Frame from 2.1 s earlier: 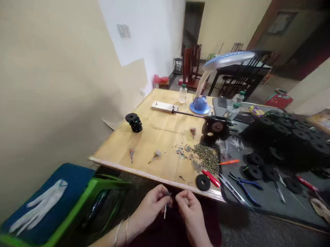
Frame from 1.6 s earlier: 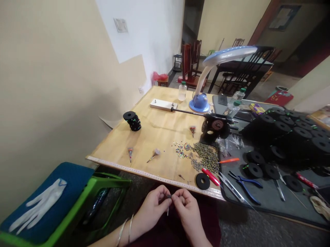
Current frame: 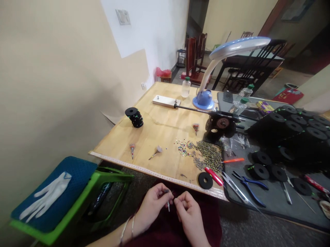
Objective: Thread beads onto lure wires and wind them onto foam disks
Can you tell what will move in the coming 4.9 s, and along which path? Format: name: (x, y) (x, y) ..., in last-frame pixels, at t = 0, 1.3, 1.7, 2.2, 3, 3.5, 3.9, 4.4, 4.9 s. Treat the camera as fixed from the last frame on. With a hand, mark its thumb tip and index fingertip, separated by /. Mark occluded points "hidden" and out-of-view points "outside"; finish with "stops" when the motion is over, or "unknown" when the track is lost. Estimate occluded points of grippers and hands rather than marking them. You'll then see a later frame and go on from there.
white-handled bunch of dark beads on wire loops: (169, 201) (171, 205) (171, 204) (168, 201) (169, 194) (170, 195) (170, 196) (170, 198) (171, 201)
left hand: (173, 194)/(170, 197) (177, 196)/(173, 201) (176, 194)/(172, 198) (175, 189)/(171, 196) (173, 191)/(170, 196) (174, 191)/(171, 197) (173, 192)/(171, 199) (174, 196)/(173, 202) (176, 200)/(176, 205)
right hand: (173, 197)/(178, 206) (177, 192)/(177, 198) (176, 192)/(177, 199) (178, 193)/(179, 201) (173, 198)/(175, 206) (173, 197)/(176, 205) (175, 194)/(177, 203) (176, 194)/(177, 199) (179, 192)/(180, 198)

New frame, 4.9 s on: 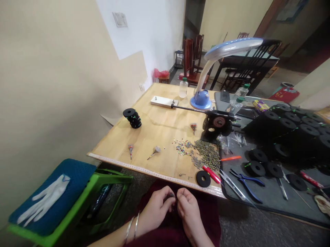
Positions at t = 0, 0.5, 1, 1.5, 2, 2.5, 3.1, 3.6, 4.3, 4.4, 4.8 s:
white-handled bunch of dark beads on wire loops: (170, 200) (169, 198) (168, 197) (165, 188) (158, 186) (161, 185) (161, 190) (169, 193) (170, 203) stops
left hand: (175, 198)/(174, 203) (177, 205)/(175, 198) (173, 199)/(174, 201) (173, 189)/(175, 191) (167, 186)/(168, 189) (174, 187)/(171, 191) (172, 189)/(172, 195) (173, 190)/(171, 188) (178, 195)/(172, 199) stops
right hand: (177, 190)/(179, 197) (180, 190)/(181, 197) (178, 191)/(180, 197) (175, 199)/(178, 205) (179, 193)/(181, 199) (176, 194)/(177, 200) (172, 190)/(172, 193) (181, 188)/(182, 195) (176, 190)/(177, 196) stops

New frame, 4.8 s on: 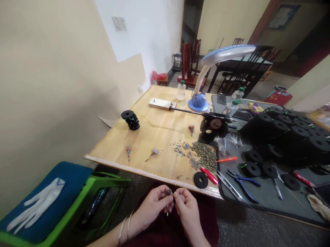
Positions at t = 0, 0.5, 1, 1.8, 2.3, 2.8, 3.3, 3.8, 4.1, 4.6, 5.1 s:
white-handled bunch of dark beads on wire loops: (168, 204) (165, 201) (165, 196) (168, 197) (168, 199) (166, 198) (164, 192) (157, 184) (154, 184) (159, 184) (157, 183)
left hand: (176, 196)/(171, 199) (171, 193)/(167, 197) (169, 195)/(166, 199) (173, 199)/(171, 204) (173, 200)/(173, 205) (172, 199)/(172, 204) (172, 193)/(173, 195) (165, 183)/(165, 183) (163, 183)/(165, 183) (172, 188)/(169, 192) (168, 184)/(168, 188)
right hand: (175, 191)/(176, 198) (174, 198)/(178, 205) (173, 198)/(176, 205) (173, 191)/(175, 199) (178, 189)/(178, 196) (178, 191)/(177, 198) (171, 199)/(172, 204) (174, 204)/(177, 207) (176, 195)/(178, 200) (175, 197)/(175, 202) (174, 185)/(174, 171)

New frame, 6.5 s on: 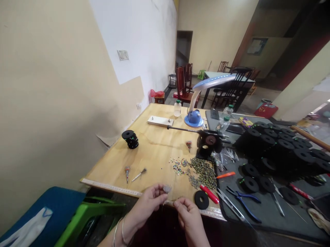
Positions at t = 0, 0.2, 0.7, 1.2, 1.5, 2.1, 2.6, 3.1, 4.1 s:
yellow-handled bunch of pale gray beads on wire loops: (167, 190) (168, 204) (167, 209) (164, 211) (161, 211) (161, 211) (161, 212) (163, 216) (157, 215)
left hand: (169, 194)/(168, 191) (172, 211)/(171, 207) (173, 215)/(171, 213) (172, 216)/(170, 216) (170, 214)/(167, 217) (169, 214)/(164, 219) (170, 214)/(164, 220) (170, 218)/(166, 224) (170, 218)/(167, 224)
right hand: (176, 200)/(177, 208) (174, 203)/(176, 211) (171, 207)/(174, 214) (171, 209)/(174, 217) (169, 216)/(173, 228) (168, 218)/(171, 230) (169, 217)/(171, 229) (170, 213)/(172, 223) (166, 220)/(170, 225)

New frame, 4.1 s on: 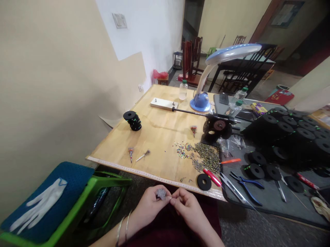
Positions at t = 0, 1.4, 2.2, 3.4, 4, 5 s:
yellow-handled bunch of pale gray beads on wire loops: (161, 194) (150, 167) (164, 152) (160, 144) stops
silver thread snips: (234, 189) (234, 189) (234, 189) (234, 187) (199, 195) (232, 187)
left hand: (174, 197)/(170, 201) (163, 172)/(159, 174) (165, 162)/(168, 157) (195, 190)/(190, 191) (196, 198)/(193, 200) (185, 193)/(182, 197)
right hand: (169, 198)/(173, 203) (178, 180)/(177, 167) (186, 176)/(186, 176) (240, 191)/(238, 194) (202, 203)/(202, 201) (234, 187)/(236, 185)

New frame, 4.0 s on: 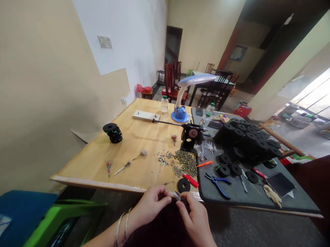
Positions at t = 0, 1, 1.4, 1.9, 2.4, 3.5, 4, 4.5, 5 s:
silver thread snips: (176, 196) (206, 185) stops
left hand: (173, 198)/(171, 201) (163, 194)/(160, 200) (149, 189)/(149, 194) (132, 184)/(133, 188) (126, 206)/(131, 205) (126, 205)/(135, 194) (128, 203)/(138, 189) (131, 202)/(138, 187) (132, 202)/(138, 188)
right hand: (179, 202)/(179, 201) (207, 185)/(209, 183) (155, 192)/(151, 187) (143, 188)/(145, 195) (142, 188)/(142, 194) (139, 187)/(139, 192) (157, 188)/(157, 193) (165, 189)/(163, 195) (165, 190)/(164, 195)

